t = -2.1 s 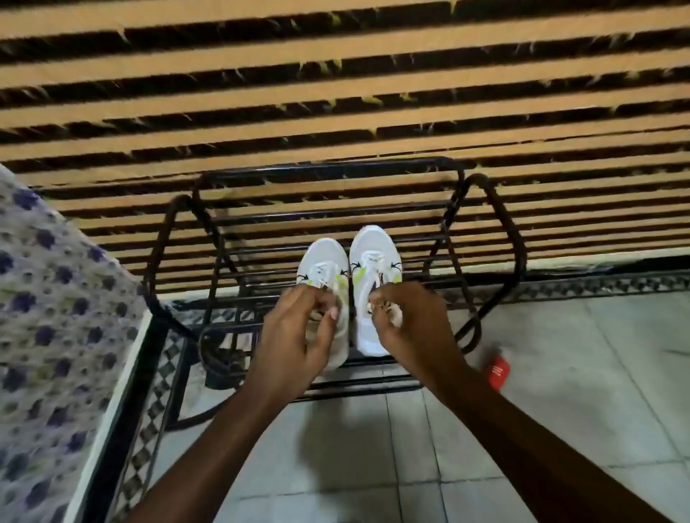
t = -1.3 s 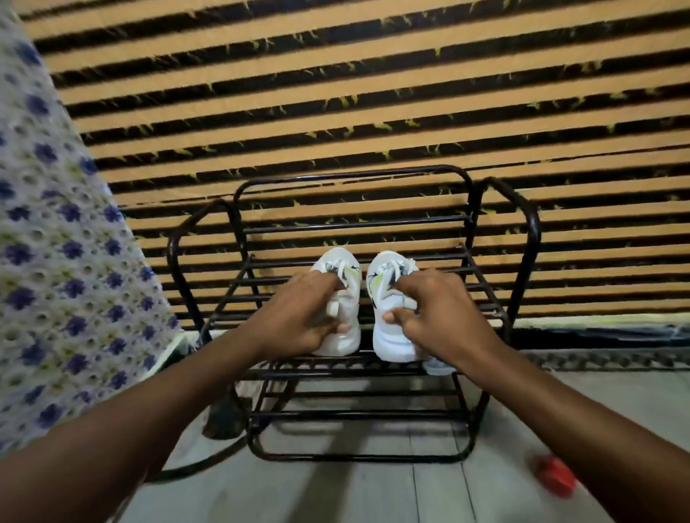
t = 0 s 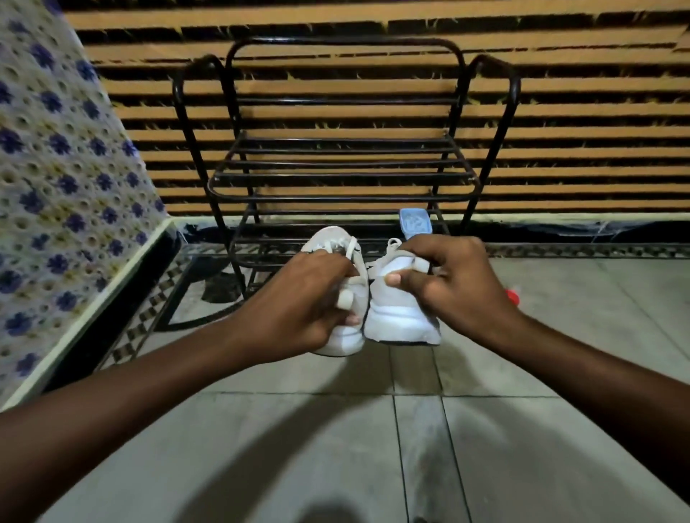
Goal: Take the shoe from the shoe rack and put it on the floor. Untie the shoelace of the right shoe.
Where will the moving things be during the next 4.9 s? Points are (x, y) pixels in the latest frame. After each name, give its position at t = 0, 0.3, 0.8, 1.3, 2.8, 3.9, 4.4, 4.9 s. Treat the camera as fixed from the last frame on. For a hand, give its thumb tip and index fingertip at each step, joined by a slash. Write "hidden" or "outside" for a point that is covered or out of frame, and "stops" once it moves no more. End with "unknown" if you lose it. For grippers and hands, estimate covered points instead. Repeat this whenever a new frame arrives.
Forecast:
white sneaker: (343, 295) (345, 335) (337, 346) (339, 354) (353, 343) stops
white sneaker: (397, 298) (382, 339) (376, 358) (380, 361) (383, 366) stops
white shoelace: (381, 141) (381, 141) (381, 141) (381, 141) (383, 350) (384, 352) (379, 344) (375, 335)
left hand: (357, 312)/(348, 287) (349, 351)/(343, 333) (349, 400)/(344, 381) (331, 410)/(334, 391) (370, 335)/(365, 336) (384, 342)/(380, 345) (376, 312)/(374, 314) (348, 309)/(361, 308)
right hand: (389, 275)/(396, 269) (376, 336)/(386, 333) (370, 389)/(378, 382) (376, 406)/(384, 399) (399, 370)/(399, 370) (400, 370)/(403, 368) (397, 384)/(400, 378) (402, 371)/(403, 368)

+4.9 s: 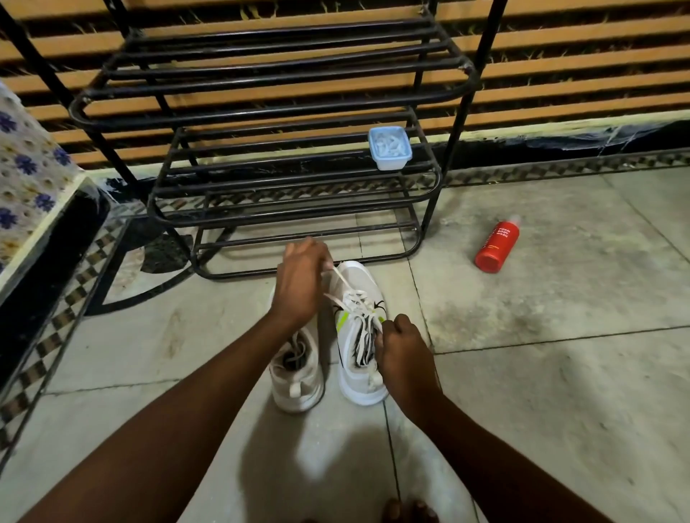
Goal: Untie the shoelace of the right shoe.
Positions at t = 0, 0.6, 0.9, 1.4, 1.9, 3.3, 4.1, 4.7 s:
white shoelace: (351, 293) (363, 313) (353, 307) (354, 301) (350, 304) (362, 311) (358, 314) (367, 310)
left hand: (310, 269)/(327, 266) (346, 307)/(359, 307) (331, 302)/(344, 305) (333, 281)/(341, 290) (335, 308)/(338, 302) (358, 353)/(350, 303) (358, 355)/(348, 310) (357, 353)/(350, 302)
right hand: (384, 335)/(386, 331) (381, 346)/(384, 339) (381, 348)/(385, 345) (379, 345)/(383, 343) (377, 332)/(383, 327) (376, 308)/(365, 313) (366, 310)/(370, 310) (377, 291)/(380, 297)

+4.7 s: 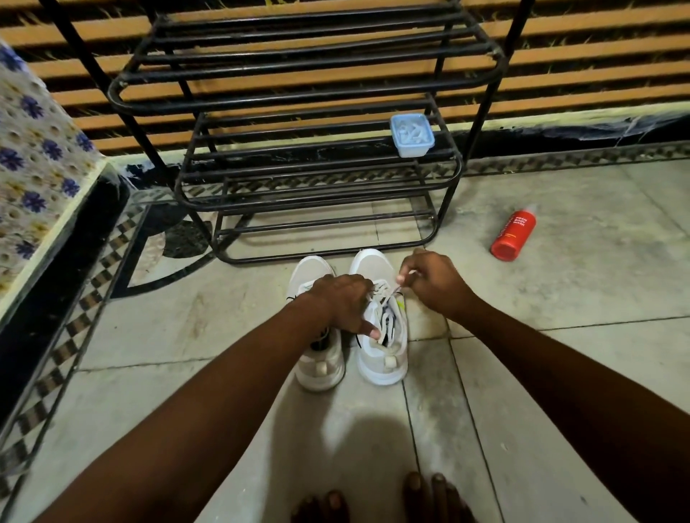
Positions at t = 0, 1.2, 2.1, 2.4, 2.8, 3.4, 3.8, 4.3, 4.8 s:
white shoelace: (388, 294) (390, 293) (393, 292) (403, 286) (403, 295) (399, 294) (399, 292) (404, 296) (390, 292)
left hand: (378, 335)/(370, 287) (380, 336)/(369, 289) (381, 336)/(369, 289) (382, 338)/(369, 292) (381, 337)/(368, 290) (383, 336)/(370, 291) (387, 306)/(366, 293) (386, 313)/(375, 293) (383, 299)/(375, 293)
right hand: (398, 276)/(402, 282) (399, 277)/(412, 276) (422, 267)/(417, 266) (448, 266)/(441, 264) (421, 273)/(416, 266) (404, 300)/(425, 298) (416, 287)/(423, 296) (416, 302)/(426, 306) (397, 332)/(404, 320)

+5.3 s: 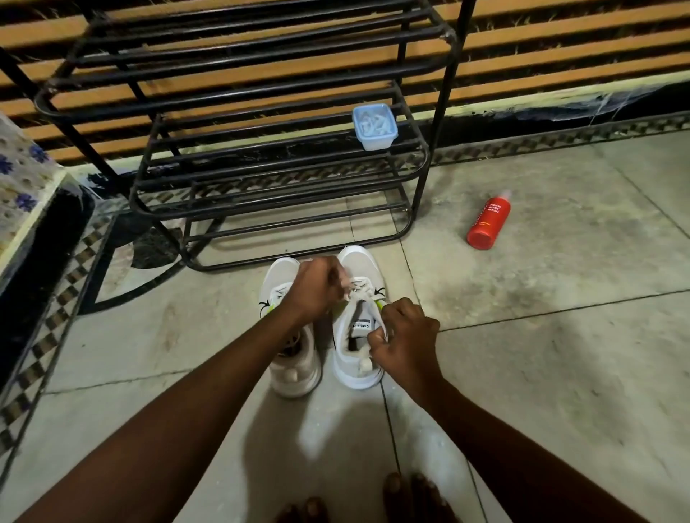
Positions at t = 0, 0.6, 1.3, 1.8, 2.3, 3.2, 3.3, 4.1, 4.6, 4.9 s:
white shoelace: (357, 290) (362, 295) (371, 295) (359, 289) (357, 294) (351, 290) (354, 293) (350, 292) (346, 284) (347, 291)
left hand: (337, 287)/(340, 288) (347, 295)/(359, 292) (364, 307)/(358, 292) (344, 278)/(347, 274) (339, 271)/(346, 279) (318, 253)/(324, 252) (336, 266)/(343, 264) (333, 246)/(334, 259) (318, 252)/(321, 259) (323, 241)/(328, 251)
right hand: (379, 336)/(382, 326) (377, 323)/(370, 306) (381, 314)/(375, 307) (381, 320)/(375, 308) (379, 323)/(376, 307) (379, 331)/(375, 310) (380, 329)/(375, 309) (383, 331)/(377, 315) stops

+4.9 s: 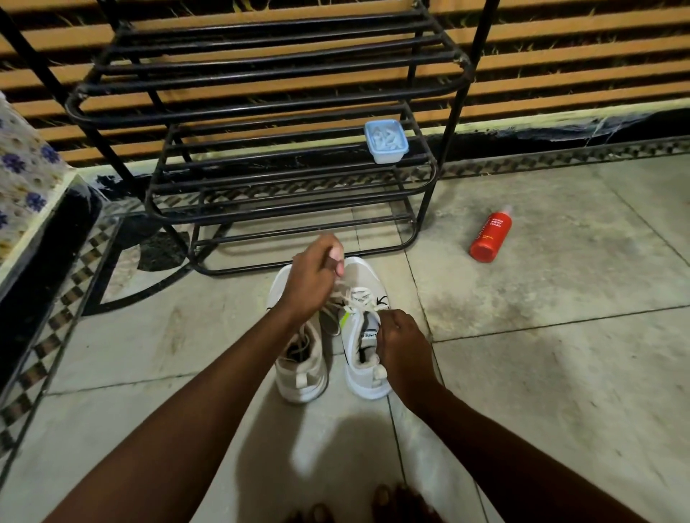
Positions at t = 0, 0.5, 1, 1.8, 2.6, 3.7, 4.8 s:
white shoelace: (357, 299) (357, 300) (357, 299) (357, 302) (366, 300) (382, 291) (379, 299)
left hand: (335, 250)/(340, 259) (333, 295)/(349, 297) (326, 300)/(347, 294) (368, 353)/(359, 303) (372, 355)/(354, 304) stops
right hand: (387, 343)/(383, 321) (384, 337)/(383, 324) (389, 335)/(390, 328) (371, 316)/(362, 298) (371, 286)/(378, 291) (409, 271)/(408, 271) (402, 262)/(404, 273)

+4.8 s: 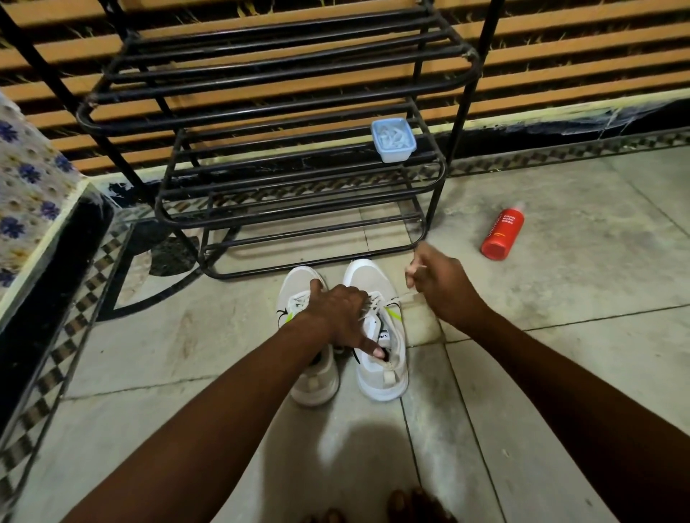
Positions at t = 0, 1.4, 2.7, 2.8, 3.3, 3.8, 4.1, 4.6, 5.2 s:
white shoelace: (390, 300) (392, 298) (393, 305) (394, 305) (389, 305) (409, 304) (404, 304) (388, 305) (379, 303)
left hand: (385, 354)/(363, 307) (387, 355)/(363, 308) (368, 304)/(374, 304) (367, 306)/(373, 303) (373, 311)/(372, 307) (386, 320)/(375, 306) (380, 308)/(372, 299) (367, 286)/(364, 286) (364, 276)/(358, 290)
right hand: (413, 262)/(415, 273) (414, 272)/(431, 293) (423, 316)/(414, 305) (425, 319)/(418, 308) (393, 339)/(396, 321) (397, 328)/(391, 313) stops

